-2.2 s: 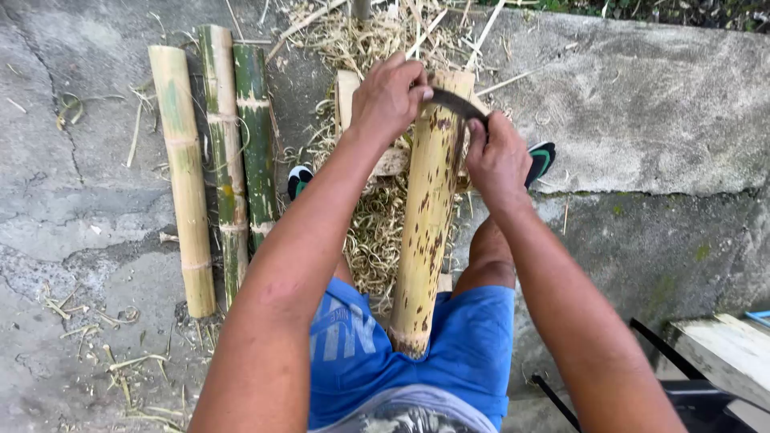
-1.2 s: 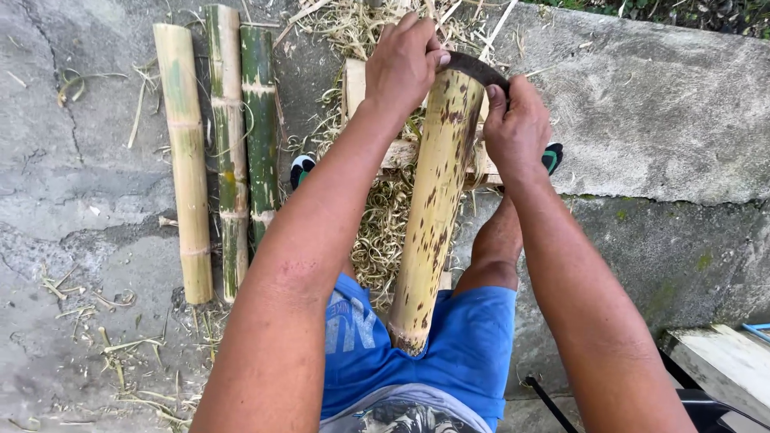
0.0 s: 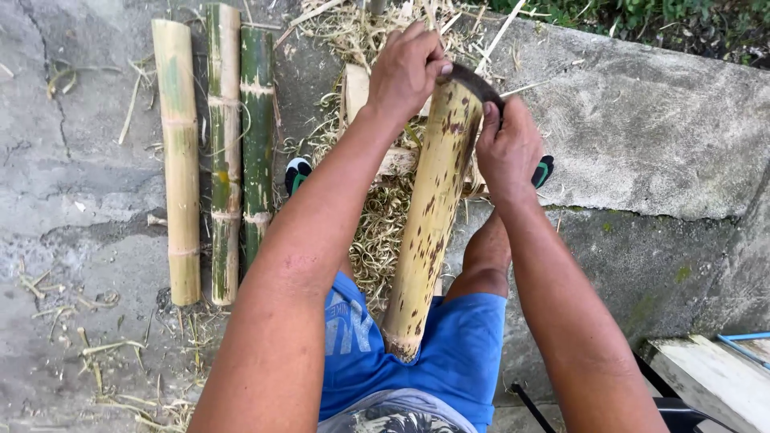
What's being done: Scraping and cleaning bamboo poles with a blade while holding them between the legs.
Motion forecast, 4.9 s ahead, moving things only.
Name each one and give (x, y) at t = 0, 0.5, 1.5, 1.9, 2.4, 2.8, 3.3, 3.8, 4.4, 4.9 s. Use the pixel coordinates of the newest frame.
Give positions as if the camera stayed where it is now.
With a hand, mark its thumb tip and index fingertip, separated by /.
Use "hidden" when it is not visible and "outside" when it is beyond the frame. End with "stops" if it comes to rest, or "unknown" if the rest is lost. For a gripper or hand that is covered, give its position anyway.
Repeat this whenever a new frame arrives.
long partly scraped bamboo pole: (431, 216) (431, 216) (431, 216) (431, 216) (431, 216) (431, 216) (431, 216) (431, 216) (431, 216) (444, 225)
curved sickle knife: (480, 87) (476, 116) (482, 69) (485, 80) (474, 107) (492, 81) (494, 137) (487, 171) (517, 253) (541, 220)
left hand: (451, 67)/(432, 69) (452, 90)/(437, 89) (451, 42)/(436, 39) (460, 56)/(444, 52) (440, 87)/(427, 88) (448, 56)/(437, 63) (453, 125)/(444, 128) (445, 159)/(437, 166) (440, 297)/(413, 265) (513, 173)/(468, 153)
right hand: (489, 106)/(500, 123) (483, 134)/(481, 145) (487, 86)/(493, 108) (487, 98)/(491, 123) (483, 122)/(494, 139) (503, 93)/(514, 110) (509, 147)/(515, 158) (501, 176)/(509, 185) (519, 277)/(506, 283) (543, 241)/(530, 249)

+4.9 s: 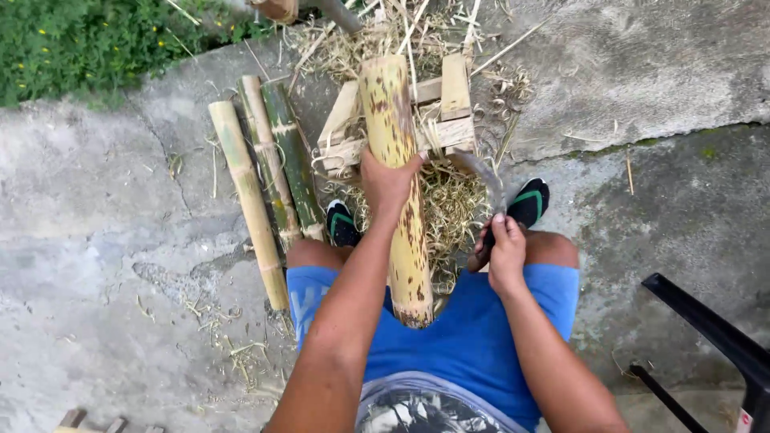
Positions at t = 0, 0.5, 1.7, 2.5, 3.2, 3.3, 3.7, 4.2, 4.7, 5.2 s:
long partly scraped bamboo pole: (403, 216) (399, 213) (387, 219) (362, 196) (276, 168) (248, 172) (184, 246) (302, 218) (388, 141) (388, 168)
curved sickle knife: (493, 192) (476, 171) (389, 139) (544, 219) (615, 183) (619, 178) (643, 172) (614, 135) (510, 121) (420, 109)
left hand: (423, 158)/(380, 149) (405, 236)/(407, 228) (324, 228)/(316, 198) (358, 238)/(370, 231) (282, 174)/(304, 151) (251, 172)/(268, 144) (173, 262)/(182, 204) (299, 250)/(289, 198) (405, 91)/(395, 91) (389, 155)/(367, 130)
right hand: (498, 215)/(488, 225) (452, 200)/(460, 202) (374, 177)/(391, 167) (544, 193)/(544, 200) (586, 190)/(586, 199) (587, 187)/(587, 196) (610, 178)/(613, 188) (580, 140)/(574, 143) (450, 70)/(455, 70) (408, 100)/(419, 98)

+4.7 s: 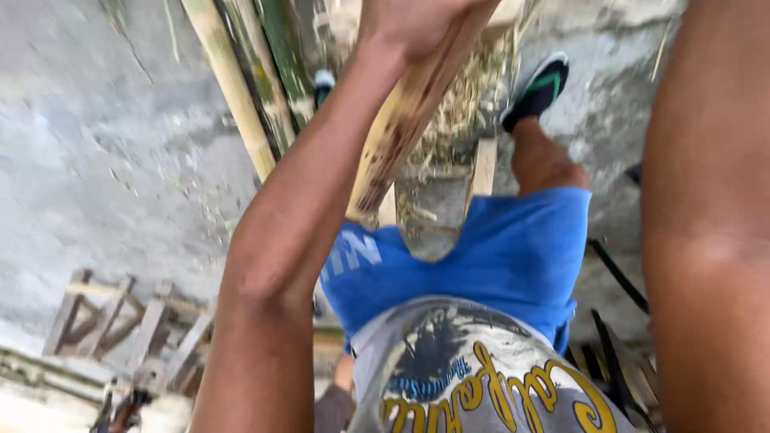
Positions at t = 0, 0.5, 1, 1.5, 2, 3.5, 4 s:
long partly scraped bamboo pole: (427, 72) (420, 112) (435, 160) (420, 159) (431, 154) (437, 92) (455, 94)
curved sickle knife: (631, 71) (498, 41) (497, 68) (468, 116) (462, 94) (466, 142) (541, 168)
left hand: (500, 28)/(468, 12) (440, 108)/(403, 60) (449, 188)/(416, 155) (439, 212)/(409, 187) (423, 276)/(388, 251) (446, 274)/(404, 239) (453, 313)/(411, 263)
right hand: outside (484, 28)/(493, 15) (459, 95)/(482, 82) (417, 150)/(447, 138) (409, 128)/(448, 109) (406, 196)/(447, 179) (488, 195)/(502, 191)

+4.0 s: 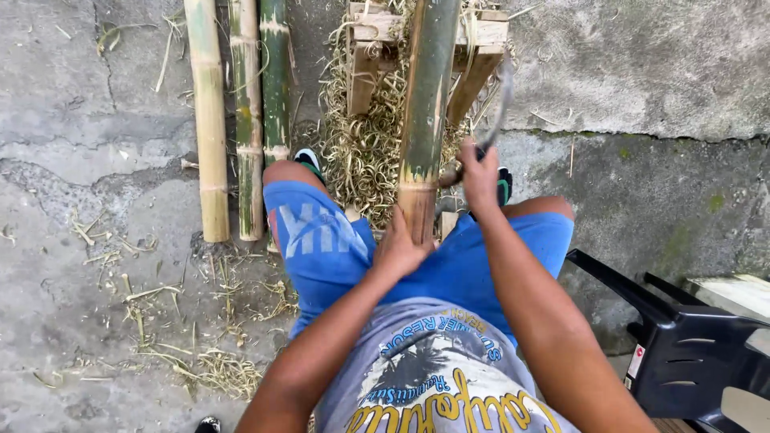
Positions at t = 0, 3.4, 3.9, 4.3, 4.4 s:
long partly scraped bamboo pole: (426, 108) (406, 118) stops

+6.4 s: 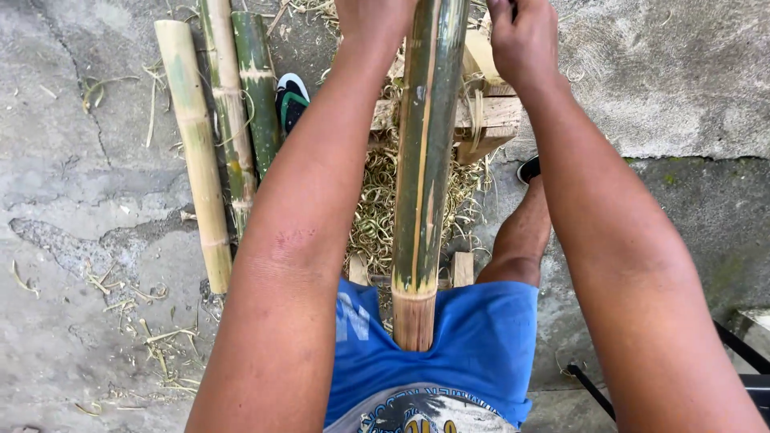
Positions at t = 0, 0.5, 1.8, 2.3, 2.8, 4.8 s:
curved sickle knife: (446, 151) (471, 26) (454, 238) (484, 0) hidden (464, 86)
right hand: outside/(497, 17) (494, 35)/(501, 45) (470, 241)/(479, 245) (511, 10)/(512, 24) (507, 6)/(514, 16) (488, 97)/(497, 109)

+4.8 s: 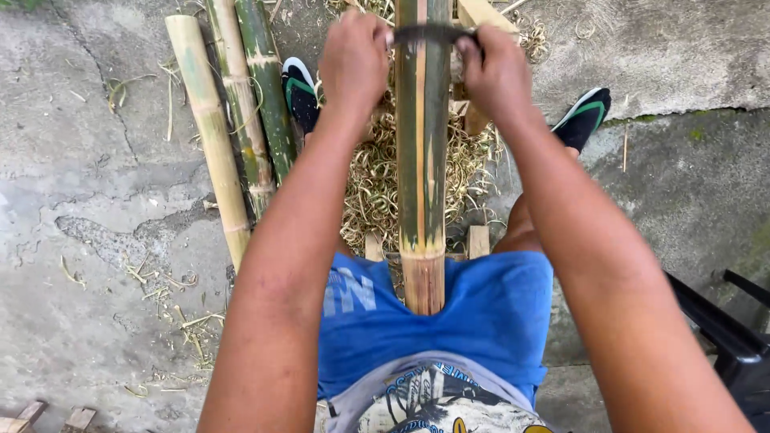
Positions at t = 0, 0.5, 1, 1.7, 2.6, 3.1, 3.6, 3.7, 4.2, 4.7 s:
curved sickle knife: (438, 32) hidden hidden (438, 136) (442, 150) (446, 72) outside outside (439, 125) (426, 265)

